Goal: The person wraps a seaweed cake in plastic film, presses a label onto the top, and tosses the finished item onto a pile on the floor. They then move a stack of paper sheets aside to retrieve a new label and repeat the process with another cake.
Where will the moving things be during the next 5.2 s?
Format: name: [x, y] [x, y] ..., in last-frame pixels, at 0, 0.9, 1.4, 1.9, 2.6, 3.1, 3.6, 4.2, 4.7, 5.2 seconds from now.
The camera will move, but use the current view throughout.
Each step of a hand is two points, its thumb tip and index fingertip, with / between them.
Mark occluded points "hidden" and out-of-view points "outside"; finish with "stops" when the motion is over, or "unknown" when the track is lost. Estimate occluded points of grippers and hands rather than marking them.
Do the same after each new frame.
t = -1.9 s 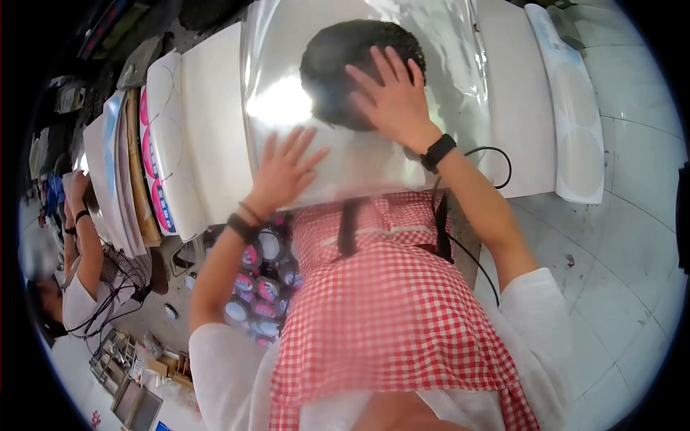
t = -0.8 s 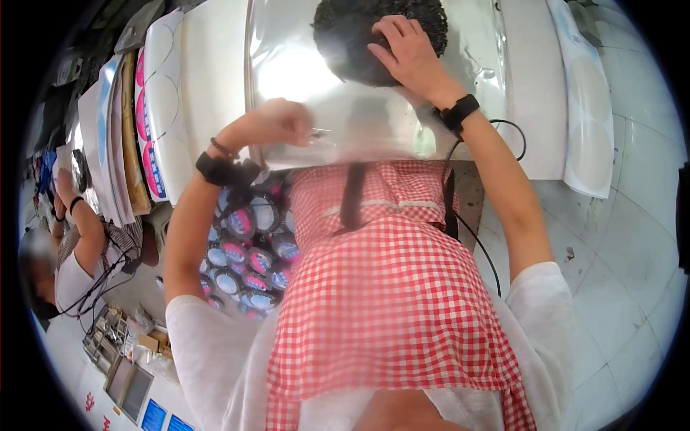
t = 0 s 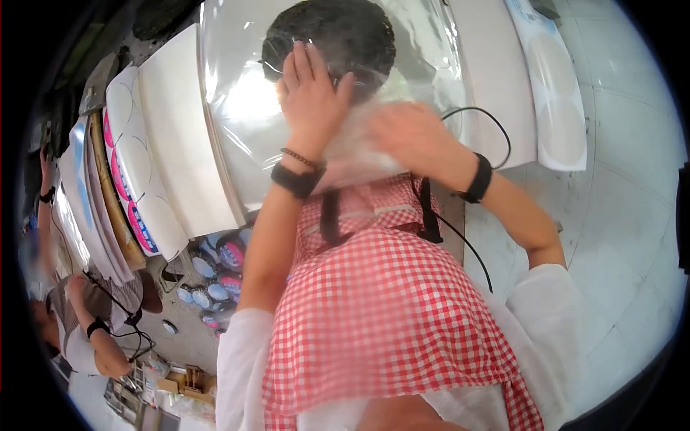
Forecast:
clear plastic film sheet: [332, 67] [329, 39] [323, 42] [321, 42] [327, 42] [342, 35] [350, 26] [333, 40] [320, 53] [324, 50]
round light blue label: [528, 17] [528, 17] [528, 17] [528, 17] [528, 17] [528, 17] [536, 13] outside [328, 24] [319, 42]
white label backing sheet: [554, 78] [554, 78] [554, 78] [554, 78] [554, 78] [554, 78] [551, 73] [547, 45] [514, 52] [514, 52]
left hand: [343, 75]/[311, 47] [331, 68]/[324, 44] [321, 52]/[305, 40] [331, 52]/[305, 29] [328, 30]/[316, 13] [344, 37]/[343, 29] [337, 38]/[337, 31] [337, 35]/[322, 8] [339, 52]/[327, 35] [335, 42]/[316, 23]
right hand: [380, 143]/[373, 127] [339, 61]/[347, 36] [328, 60]/[332, 39] [321, 53]/[330, 16] [325, 46]/[322, 17] [382, 30]/[379, 12] [520, 13]/[520, 8] outside [371, 59]/[341, 34] [311, 29]/[311, 9]

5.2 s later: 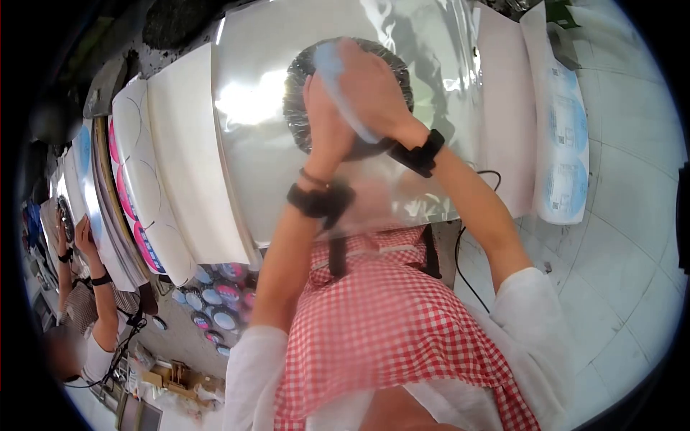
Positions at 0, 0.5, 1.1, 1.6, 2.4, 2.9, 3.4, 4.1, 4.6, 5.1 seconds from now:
round dark seaweed cake: [348, 99] [346, 102] [368, 98] [365, 124] [365, 129] [340, 108] [336, 111] hidden hidden hidden
round dark seaweed cake: hidden hidden hidden hidden hidden hidden hidden outside outside [330, 117]
clear plastic film sheet: [348, 99] [346, 102] [368, 98] [365, 124] [365, 129] [340, 108] [336, 111] hidden hidden hidden
round pink and blue label: hidden hidden [145, 261] [145, 261] [139, 246] [228, 129] [340, 108] hidden hidden hidden
white backing sheet with pink outlines: [146, 183] [146, 183] [144, 184] [194, 177] [193, 163] stops
left hand: [362, 96]/[343, 68] [266, 105]/[271, 82] [157, 193]/[139, 202] [212, 224]/[206, 215] [127, 268]/[134, 268] [261, 176]/[242, 152] [365, 142]/[363, 102] [140, 23]/[140, 24] outside [280, 165]/[235, 121]
right hand: [338, 78]/[339, 50] [305, 120]/[298, 89] [390, 143]/[359, 127] [364, 162]/[341, 138] [366, 174]/[349, 140] [375, 128]/[399, 84] [377, 134]/[395, 90] [362, 141]/[351, 93] [358, 141]/[345, 108] [385, 121]/[404, 85]

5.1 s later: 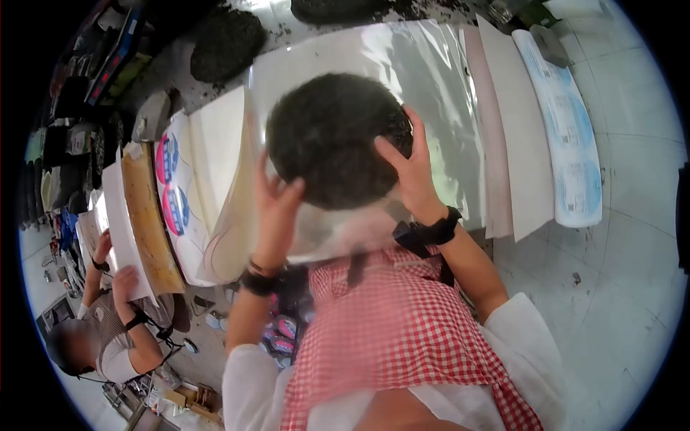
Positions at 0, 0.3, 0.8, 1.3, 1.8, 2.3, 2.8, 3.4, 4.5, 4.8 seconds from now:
round dark seaweed cake: [339, 140] [363, 180] [364, 148] [362, 156] [363, 151] [364, 135] [360, 133] [350, 135] [361, 129] [360, 129]
clear plastic film sheet: [364, 135] [364, 135] [364, 135] [364, 135] [368, 131] [367, 127] [374, 122] [376, 114] [364, 120] [364, 130]
left hand: [303, 181]/[267, 148] [322, 176]/[301, 158] [330, 175]/[311, 151] [330, 243]/[323, 239] [328, 175]/[323, 175] [369, 158]/[347, 134] [367, 159]/[347, 135] [368, 154]/[360, 136] [367, 132]/[348, 115] [377, 133]/[357, 101]
right hand: [384, 140]/[402, 111] [398, 161]/[408, 133] [363, 175]/[351, 150] [362, 179]/[351, 153] [374, 187]/[376, 177] [403, 183]/[414, 156] [386, 168]/[385, 140] [367, 144]/[369, 127] [362, 137]/[359, 103] [362, 139]/[357, 111]

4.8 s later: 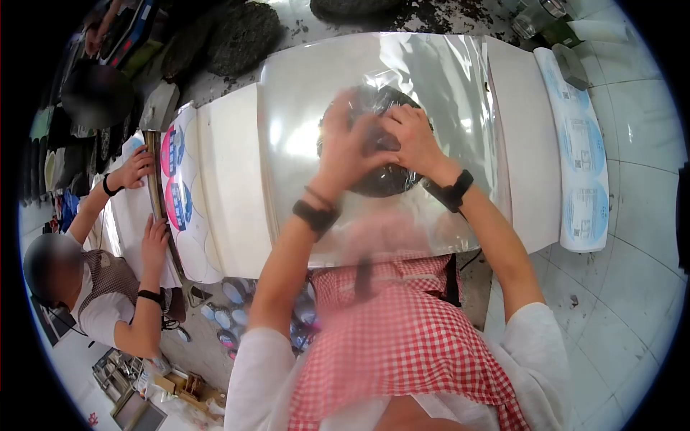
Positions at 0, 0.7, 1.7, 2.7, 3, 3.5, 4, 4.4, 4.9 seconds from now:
round light blue label: [585, 217] [585, 217] [585, 217] [585, 217] [585, 217] [585, 217] [578, 202] [582, 198] [480, 120]
stack of pale pinkish paper sheets: [526, 140] [526, 140] [526, 140] [525, 151] stops
left hand: [393, 146]/[375, 111] [383, 137]/[348, 106] [387, 134]/[385, 125] [394, 139]/[389, 127] [395, 140]/[391, 128] [395, 139]/[391, 125] [391, 141]/[388, 135] [388, 139]/[383, 135] [391, 137]/[368, 109]
right hand: [377, 150]/[373, 120] [370, 148]/[364, 117] [393, 168]/[413, 126] [512, 221]/[521, 214] [555, 213]/[562, 218] [572, 219]/[579, 220] [560, 225]/[560, 211] [578, 216]/[584, 215] [473, 172]/[474, 141]

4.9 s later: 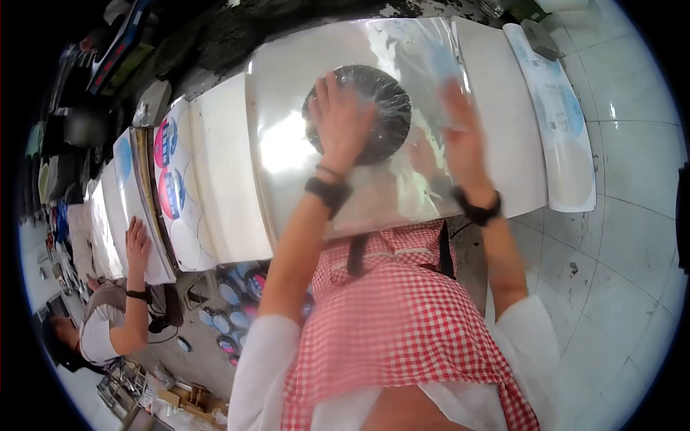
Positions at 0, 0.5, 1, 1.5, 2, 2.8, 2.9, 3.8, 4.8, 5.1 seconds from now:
round dark seaweed cake: [358, 114] [357, 116] [334, 119] [311, 126] [343, 119] [340, 137] [339, 135] [324, 131] [253, 265] [287, 417]
clear plastic film sheet: [358, 114] [357, 116] [334, 119] [311, 126] [343, 119] [340, 137] [339, 135] [324, 131] [253, 265] [287, 417]
round light blue label: [445, 73] [359, 103] [350, 106] [345, 114] [340, 112] hidden hidden hidden hidden hidden
round pink and blue label: [171, 193] [171, 193] [171, 193] [171, 193] [171, 193] [169, 193] [169, 192] [171, 143] [248, 270] [285, 418]
left hand: [369, 106]/[347, 83] [373, 123]/[363, 105] [366, 112]/[349, 84] [300, 110]/[284, 92] [327, 118]/[315, 102] [189, 181]/[185, 182] [187, 184]/[182, 185] [205, 203]/[190, 192] [237, 315]/[218, 304] [326, 406]/[328, 399]
right hand: [447, 124]/[443, 93] [389, 136]/[369, 117] [348, 93]/[342, 73] [329, 114]/[320, 90] [348, 164]/[331, 139] [370, 167]/[369, 118] [369, 166]/[368, 118] [360, 133]/[367, 102] [316, 219]/[293, 187] [291, 271]/[276, 259]

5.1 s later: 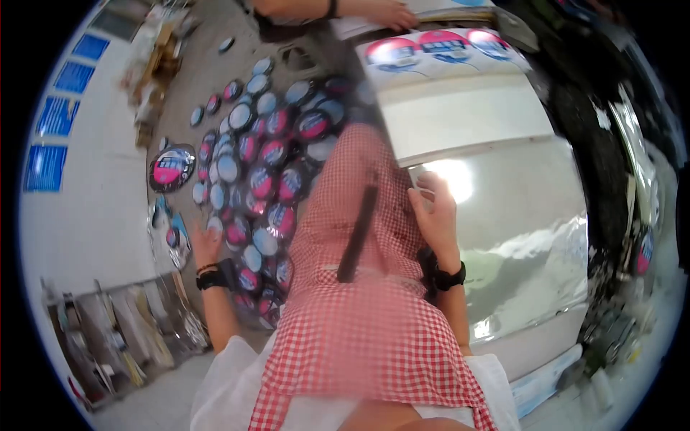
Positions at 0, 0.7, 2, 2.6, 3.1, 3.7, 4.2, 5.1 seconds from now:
round dark seaweed cake: [172, 168] [154, 211] hidden hidden hidden hidden hidden hidden
clear plastic film sheet: [172, 168] [154, 211] hidden hidden hidden hidden hidden hidden
round pink and blue label: [171, 167] [154, 211] hidden hidden hidden hidden hidden hidden
left hand: [199, 217]/[207, 216] [281, 225]/[288, 225] [255, 246]/[259, 242] [222, 209]/[228, 208] [204, 274]/[206, 272] [181, 220]/[184, 219] [173, 121]/[175, 122] outside
right hand: [414, 191]/[425, 175] [405, 131]/[398, 95] [411, 134]/[403, 95] [348, 118]/[353, 90] [187, 156]/[195, 151] [183, 115]/[187, 111] [182, 59]/[186, 57] outside

